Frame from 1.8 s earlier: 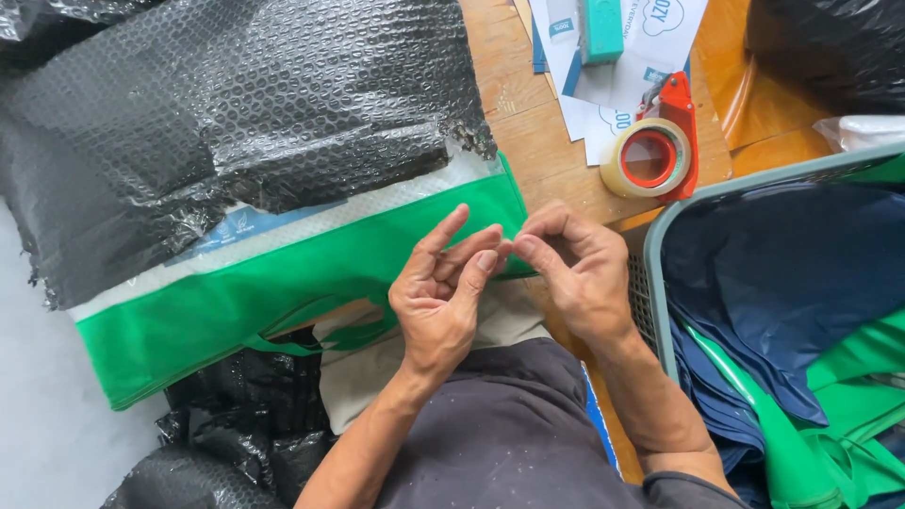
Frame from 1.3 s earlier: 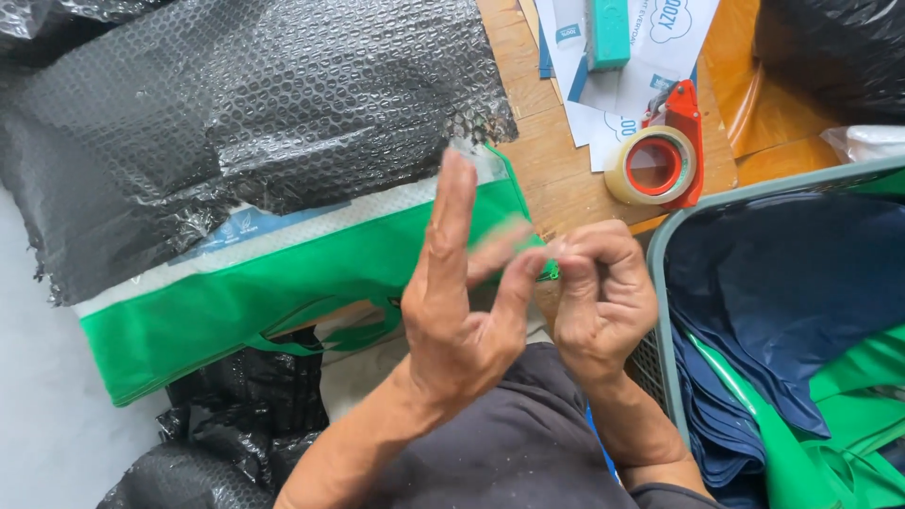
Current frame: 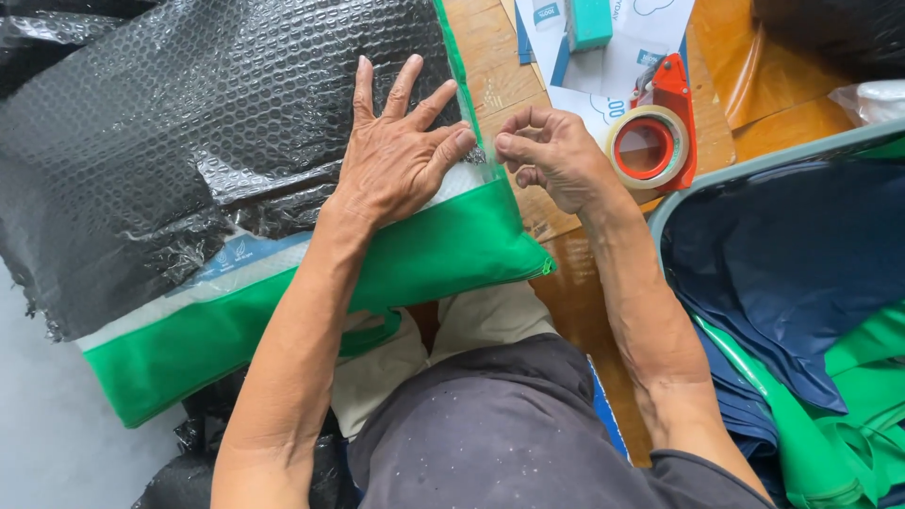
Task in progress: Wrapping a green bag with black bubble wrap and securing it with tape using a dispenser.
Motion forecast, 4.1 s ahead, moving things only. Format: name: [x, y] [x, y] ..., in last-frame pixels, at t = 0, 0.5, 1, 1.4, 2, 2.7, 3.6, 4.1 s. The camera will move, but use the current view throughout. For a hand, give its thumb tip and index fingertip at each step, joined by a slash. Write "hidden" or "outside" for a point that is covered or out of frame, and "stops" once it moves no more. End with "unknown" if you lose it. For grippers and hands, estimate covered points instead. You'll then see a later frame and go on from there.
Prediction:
piece of clear tape: [488, 146] [477, 150] [468, 155] [476, 157] hidden hidden hidden hidden
left hand: [470, 141]/[476, 127] [468, 140]/[474, 125] [467, 141]/[471, 129] [470, 143]/[471, 126] [468, 140]/[471, 130] [468, 153]/[464, 132] [453, 155]/[466, 132] [455, 154]/[464, 133]
right hand: [494, 142]/[505, 141] [481, 143]/[489, 143] [464, 157]/[481, 157] [482, 149]/[507, 138] [449, 214]/[470, 136] [470, 203]/[476, 157] [489, 156]/[487, 142] [469, 137]/[484, 126]

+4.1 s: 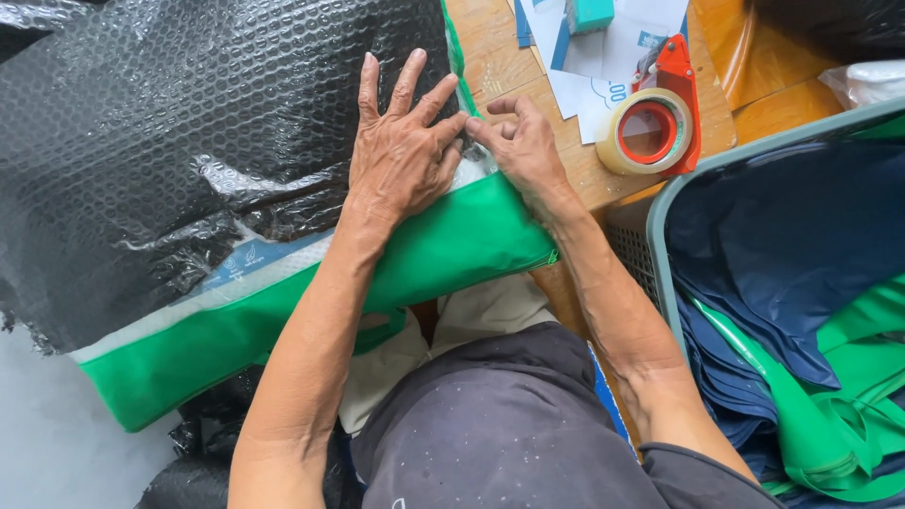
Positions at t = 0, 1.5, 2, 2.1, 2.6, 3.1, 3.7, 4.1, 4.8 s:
green bag with pillow: [297, 263] [293, 265] [293, 264] [294, 264] [295, 265] [334, 255] [386, 228] [328, 265] [361, 242]
black bubble wrap sheet: [233, 130] [227, 129] [227, 128] [229, 128] [228, 130] [258, 116] [299, 96] [241, 119] [283, 135]
left hand: [459, 144]/[467, 121] [450, 128]/[460, 95] [447, 127]/[459, 94] [448, 127]/[459, 94] [456, 124]/[464, 91] [121, 194]/[53, 130] [89, 303]/[129, 275] [69, 311]/[135, 292] [153, 290]/[128, 256]
right hand: [471, 126]/[486, 113] [469, 124]/[474, 133] [468, 127]/[471, 135] [466, 139]/[467, 135] [475, 155]/[480, 144] [498, 148]/[510, 138] [558, 90]/[584, 45] [229, 297]/[154, 286] [265, 293]/[212, 258]

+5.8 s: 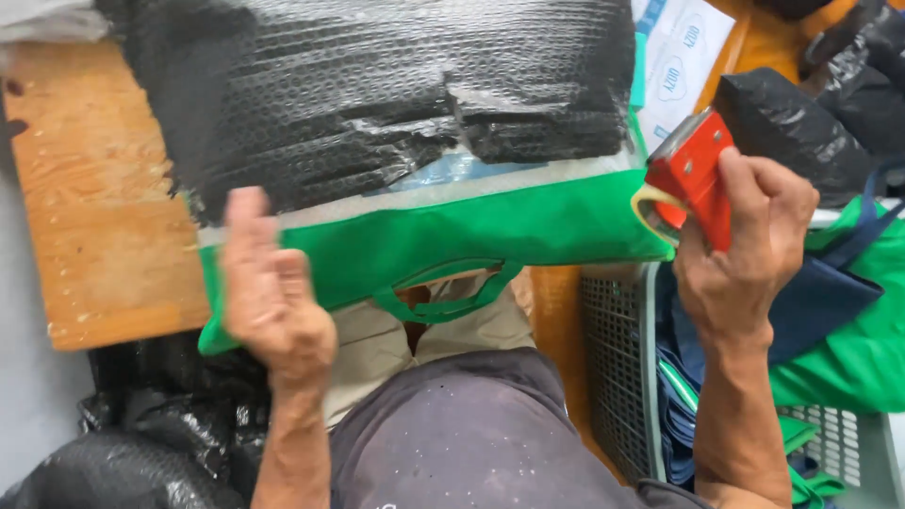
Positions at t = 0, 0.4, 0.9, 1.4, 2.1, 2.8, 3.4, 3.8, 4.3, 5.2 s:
red tape dispenser: [689, 181] [442, 298] [388, 319] [391, 332] [402, 337] [388, 345] [381, 346] [382, 347] [394, 348] [343, 340]
left hand: [277, 256]/[255, 214] [386, 286]/[385, 247] [341, 287]/[318, 252] [336, 299]/[318, 266] [326, 301]/[309, 271] [329, 301]/[313, 271] [323, 304]/[309, 275] [309, 303]/[298, 276] [311, 314]/[299, 281] [301, 327]/[288, 280]
right hand: [699, 201]/[727, 156] [476, 289]/[443, 280] [434, 314]/[393, 308] [439, 332]/[391, 321] [448, 353]/[404, 334] [418, 386]/[392, 334] [420, 372]/[387, 342] [420, 374]/[390, 346] [428, 383]/[400, 338] [388, 351]/[327, 335]

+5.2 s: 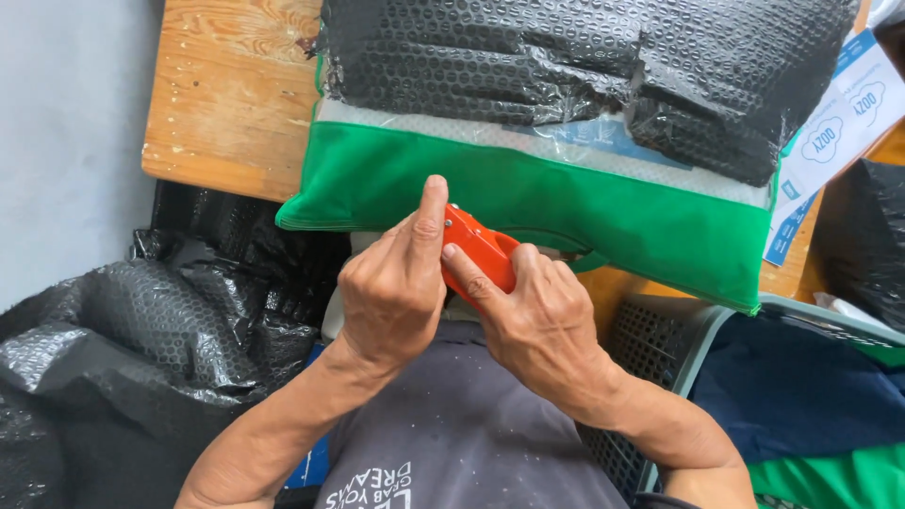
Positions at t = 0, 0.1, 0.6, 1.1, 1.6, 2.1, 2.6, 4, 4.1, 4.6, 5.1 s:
red tape dispenser: [478, 252] [466, 247] [482, 262] [464, 278] [437, 279] [459, 289] [845, 232] [664, 228] stops
piece of clear tape: hidden hidden [401, 232] [403, 239] [426, 242] [457, 247] [524, 225] [258, 51] [253, 42] [268, 64] [294, 74]
left hand: [426, 226]/[443, 174] [412, 218]/[423, 169] [370, 198]/[360, 155] [377, 207]/[371, 154] [401, 252]/[412, 206] [362, 259]/[314, 201] [475, 219]/[455, 167] [242, 49]/[234, 29] [235, 45]/[228, 26] [244, 65]/[245, 48] [276, 63]/[277, 52]
right hand: [488, 284]/[442, 245] [478, 280]/[433, 244] [489, 291]/[478, 270] [494, 311]/[459, 273] [445, 301]/[419, 270] [472, 336]/[452, 278] [835, 238]/[858, 208] [310, 5]/[341, 21] [336, 10]/[346, 20] [339, 34]/[326, 32] [362, 67]/[347, 60]

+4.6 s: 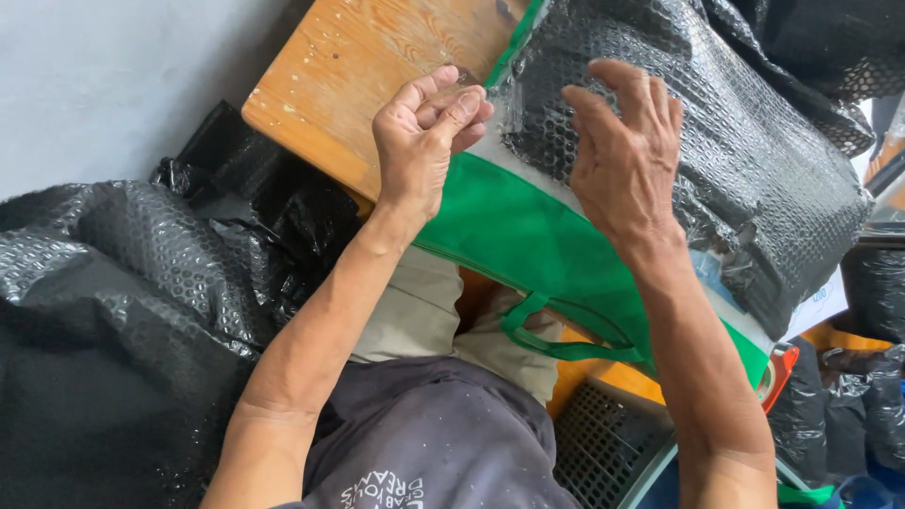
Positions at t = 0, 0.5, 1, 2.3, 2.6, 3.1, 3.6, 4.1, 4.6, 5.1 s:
green bag with pillow: [587, 233] [587, 233] [587, 233] [587, 233] [587, 233] [587, 233] [560, 264] [557, 263] [558, 264] [559, 254]
black bubble wrap sheet: [693, 134] [693, 134] [693, 134] [693, 134] [693, 134] [693, 134] [693, 134] [693, 134] [693, 134] [683, 151]
piece of clear tape: [503, 107] [505, 119] [502, 127] [479, 126] [475, 126] [479, 127] hidden hidden hidden hidden
left hand: [476, 96]/[457, 72] [490, 102]/[473, 84] [488, 109]/[469, 90] [490, 125]/[458, 72] [485, 125]/[430, 43] [481, 133]/[399, 64] [491, 119]/[455, 140] [481, 114]/[468, 125] [481, 148]/[471, 121] [475, 156]/[460, 122]
right hand: [573, 111]/[561, 104] [546, 133]/[533, 120] [513, 153]/[504, 127] [494, 161]/[492, 119] [494, 160]/[490, 118] [495, 161]/[493, 120] [495, 162]/[490, 122] [492, 164]/[524, 98] [498, 160]/[523, 99] [498, 141]/[530, 105]

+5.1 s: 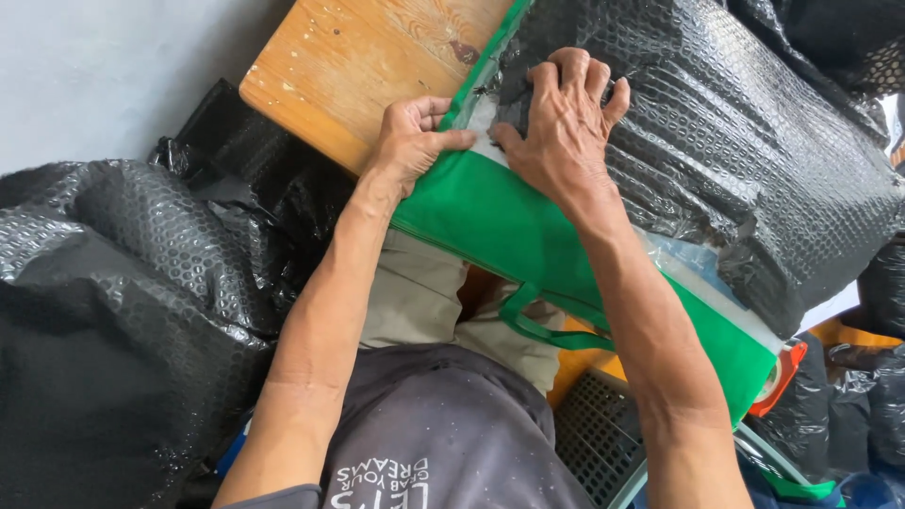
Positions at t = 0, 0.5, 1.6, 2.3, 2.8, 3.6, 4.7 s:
green bag with pillow: [563, 243] [606, 255] [592, 229] [582, 243] [582, 243] [582, 243] [567, 271]
black bubble wrap sheet: [696, 139] [687, 138] [698, 127] [704, 138] [713, 144] [740, 155] [730, 152]
left hand: [477, 140]/[463, 105] [468, 130]/[463, 108] [480, 103]/[454, 68] [536, 185]/[510, 108] [529, 193]/[498, 97] [547, 205]/[524, 113] outside
right hand: [502, 124]/[536, 87] [432, 205]/[443, 170] [523, 86]/[567, 53] [526, 83]/[561, 63] [525, 93]/[562, 67] [560, 83]/[567, 52] [861, 161]/[857, 170]

